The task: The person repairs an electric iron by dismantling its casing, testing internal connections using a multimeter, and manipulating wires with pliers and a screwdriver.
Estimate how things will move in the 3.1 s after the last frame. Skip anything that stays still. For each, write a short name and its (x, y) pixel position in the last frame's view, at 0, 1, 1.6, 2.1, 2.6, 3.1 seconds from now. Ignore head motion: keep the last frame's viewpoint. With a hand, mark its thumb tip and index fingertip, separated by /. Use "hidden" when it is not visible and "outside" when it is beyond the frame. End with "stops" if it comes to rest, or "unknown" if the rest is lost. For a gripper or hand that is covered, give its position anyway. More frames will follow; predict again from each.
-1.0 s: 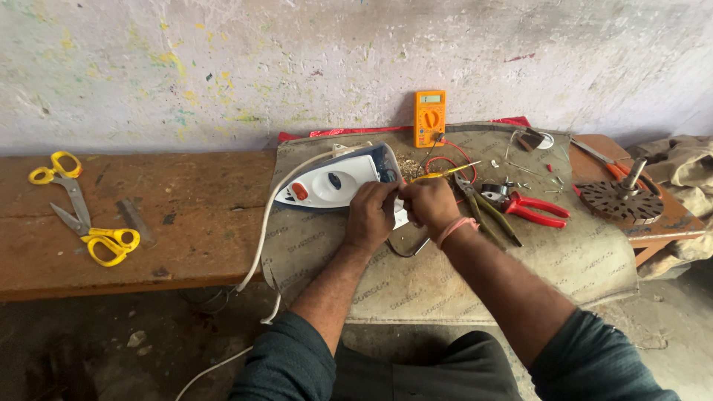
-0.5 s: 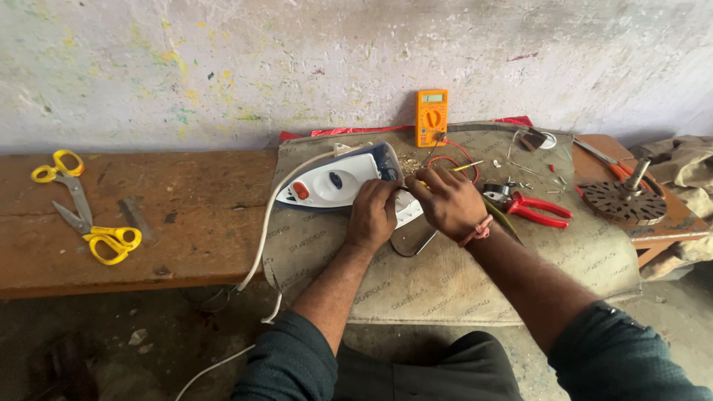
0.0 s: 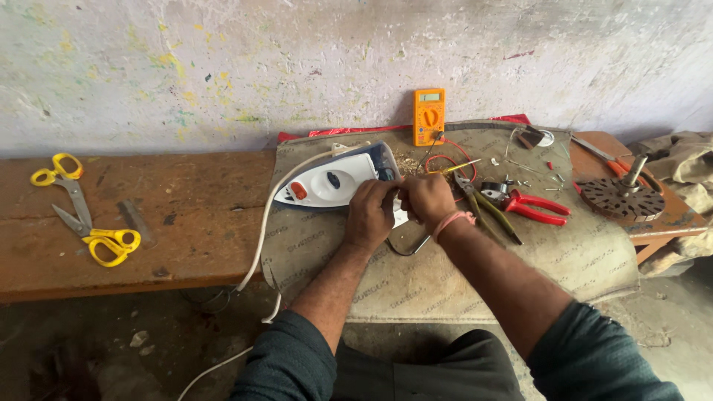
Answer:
left hand: (392, 191)/(396, 184) (389, 189)/(393, 180) (386, 188)/(390, 181) (384, 194)/(370, 172) (364, 209)/(359, 187) (354, 209)/(346, 188)
right hand: (403, 187)/(402, 186) (408, 179)/(416, 187) (398, 191)/(398, 182) (445, 199)/(446, 203) (449, 194)/(456, 197) (448, 199)/(457, 199)

